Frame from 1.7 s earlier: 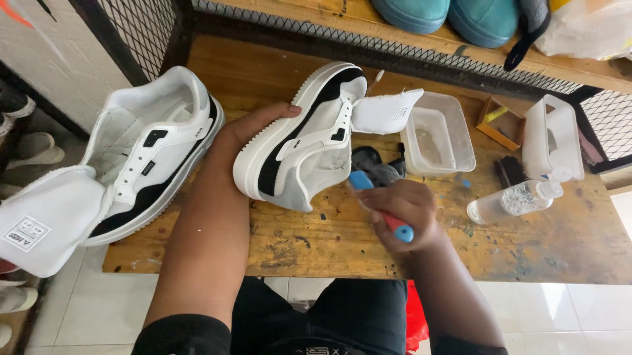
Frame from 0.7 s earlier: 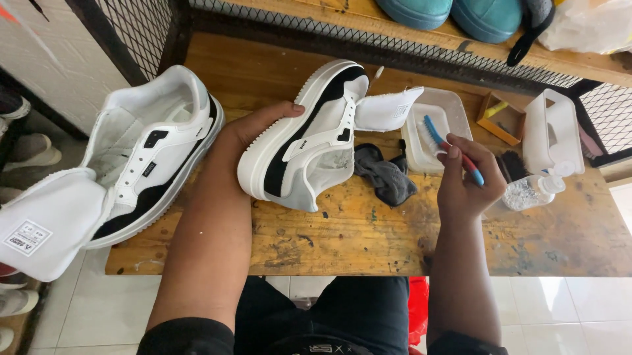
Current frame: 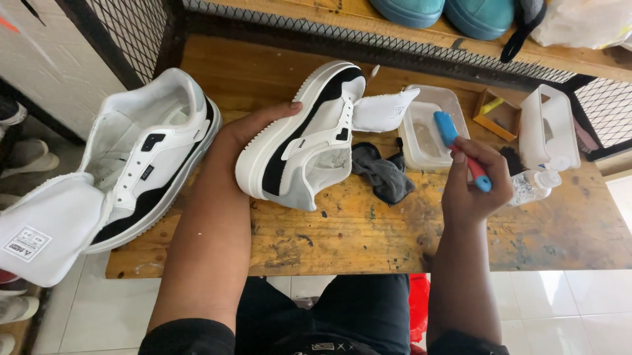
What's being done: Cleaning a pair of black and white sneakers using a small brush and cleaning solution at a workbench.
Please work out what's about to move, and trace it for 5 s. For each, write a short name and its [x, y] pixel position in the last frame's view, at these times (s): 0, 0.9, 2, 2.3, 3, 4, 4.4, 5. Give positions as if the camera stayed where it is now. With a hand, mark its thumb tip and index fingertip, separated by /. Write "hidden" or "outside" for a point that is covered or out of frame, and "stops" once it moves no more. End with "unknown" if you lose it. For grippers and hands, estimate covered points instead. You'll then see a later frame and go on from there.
black and white sneaker: [304, 135] [305, 136] [307, 140] [305, 142] [311, 145] [312, 161] [314, 162] [313, 151]
small blue and red brush: [461, 151] [452, 214] [446, 210] stops
dark grey cloth: [382, 172] [382, 172] [369, 170] [355, 168] [334, 176] [337, 195] [338, 202] [374, 189]
left hand: [306, 110]/[315, 123] [302, 116]/[310, 124] [304, 122]/[314, 134] [303, 124]/[316, 138] [308, 135]/[318, 148] [318, 148]/[322, 160] [319, 146]/[320, 159] [309, 136]/[316, 151]
right hand: [462, 148]/[463, 148] [447, 232]/[435, 223] [379, 183]/[373, 163] [377, 162]/[365, 150] [347, 142]/[352, 149] [351, 174]/[358, 174] [342, 192]/[353, 194] [406, 173]/[399, 168]

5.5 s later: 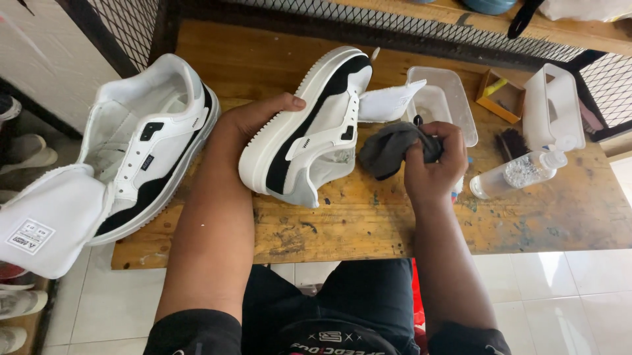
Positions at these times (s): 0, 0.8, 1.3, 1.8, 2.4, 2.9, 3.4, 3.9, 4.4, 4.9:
black and white sneaker: [310, 128] [305, 123] [306, 123] [306, 125] [307, 125] [306, 123] [306, 121] stops
small blue and red brush: [455, 192] [455, 192] [455, 192] [455, 192] [449, 194] [469, 189] [463, 134] [445, 128] [444, 131] [454, 121]
dark grey cloth: [393, 148] [396, 131] [372, 142] [377, 143] stops
left hand: [307, 108]/[313, 128] [303, 106]/[313, 112] [307, 104]/[316, 115] [310, 107]/[317, 118] [311, 108]/[312, 118] [311, 100]/[313, 114] [312, 99]/[315, 107] [311, 93]/[315, 102] [318, 82]/[312, 97] [317, 82]/[307, 100]
right hand: [420, 141]/[426, 132] [423, 131]/[431, 137] [372, 153]/[377, 147] [440, 170]/[450, 173] [438, 201]/[459, 202] [460, 197]/[485, 190] [464, 136]/[467, 127] [448, 130]/[449, 123] [440, 132]/[442, 128] [447, 125]/[450, 117]

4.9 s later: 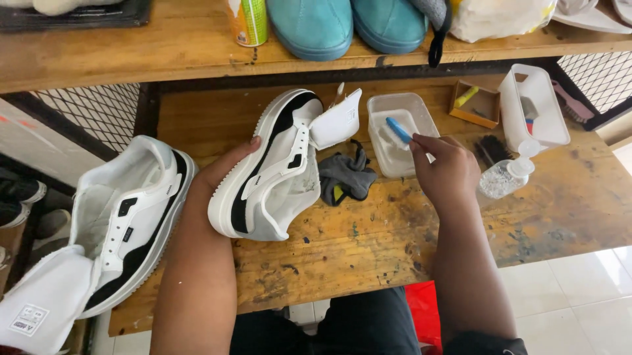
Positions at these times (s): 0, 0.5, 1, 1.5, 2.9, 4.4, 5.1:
small blue and red brush: [414, 144] [417, 132] stops
left hand: [267, 137]/[273, 148] [268, 138]/[275, 152] [269, 138]/[275, 153] [269, 139]/[274, 157] [263, 142]/[269, 161] [272, 136]/[283, 159] [267, 149]/[281, 170]
right hand: [414, 147]/[416, 138] [418, 136]/[420, 128] stops

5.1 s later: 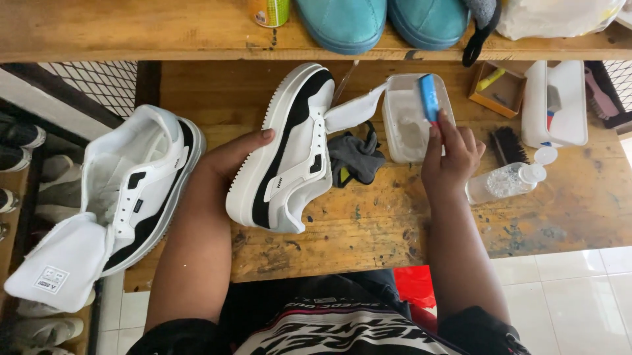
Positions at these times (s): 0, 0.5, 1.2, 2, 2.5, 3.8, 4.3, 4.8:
small blue and red brush: [436, 122] [439, 120] [440, 121] [434, 119] [436, 120] [434, 123] [438, 122] [341, 174]
left hand: [279, 130]/[290, 148] [281, 134]/[293, 150] [278, 137]/[291, 154] [278, 138]/[290, 154] [281, 136]/[294, 150] [279, 138]/[291, 153] [281, 138]/[292, 155] [286, 146]/[297, 161]
right hand: [432, 129]/[442, 114] [436, 129]/[460, 109] [435, 128]/[464, 106] [433, 128]/[441, 113] [434, 130]/[465, 108] [432, 131]/[440, 116] [437, 130]/[444, 119] [341, 175]/[335, 169]

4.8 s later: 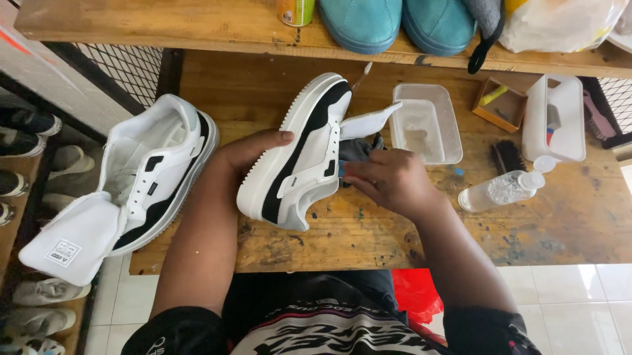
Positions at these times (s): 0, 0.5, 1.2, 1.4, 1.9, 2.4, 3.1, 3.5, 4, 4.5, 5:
small blue and red brush: [348, 171] [342, 168] [348, 158] [339, 186] [331, 183] [330, 186] [340, 180] [329, 187] [348, 170] [351, 162] [348, 174]
left hand: [299, 138]/[307, 156] [299, 140]/[305, 157] [296, 140]/[302, 161] [293, 142]/[299, 161] [286, 136]/[295, 157] [287, 135]/[295, 154] [283, 134]/[292, 152] [284, 134]/[292, 154] [283, 135]/[293, 155] [289, 138]/[297, 158] [290, 145]/[296, 161]
right hand: [347, 172]/[342, 165] [345, 167]/[340, 156] [350, 168]/[347, 156] [339, 191]/[330, 179] [337, 193]/[334, 180] [320, 193]/[327, 180] [344, 180]/[346, 177] [317, 189]/[319, 183] [339, 171]/[338, 175] [353, 161]/[349, 166] [342, 175]/[340, 180]

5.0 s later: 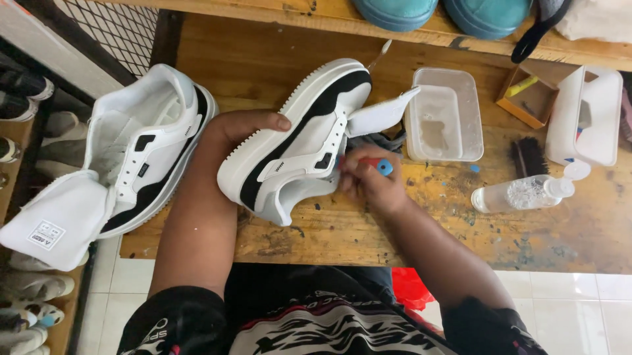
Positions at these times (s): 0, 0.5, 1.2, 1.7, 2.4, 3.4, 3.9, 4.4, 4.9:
small blue and red brush: [357, 164] [355, 167] [353, 174] [350, 178] [371, 149] [360, 165] [355, 175] [353, 177] [359, 165]
left hand: [297, 129]/[302, 147] [297, 131]/[305, 147] [295, 134]/[303, 149] [294, 132]/[303, 150] [287, 130]/[296, 143] stops
right hand: [350, 164]/[347, 170] [348, 169]/[342, 174] [339, 175]/[338, 179] [333, 174]/[330, 174] [368, 146]/[359, 152] [355, 160]/[351, 163] [341, 172]/[339, 180] [338, 175]/[336, 178] [343, 162]/[338, 159]

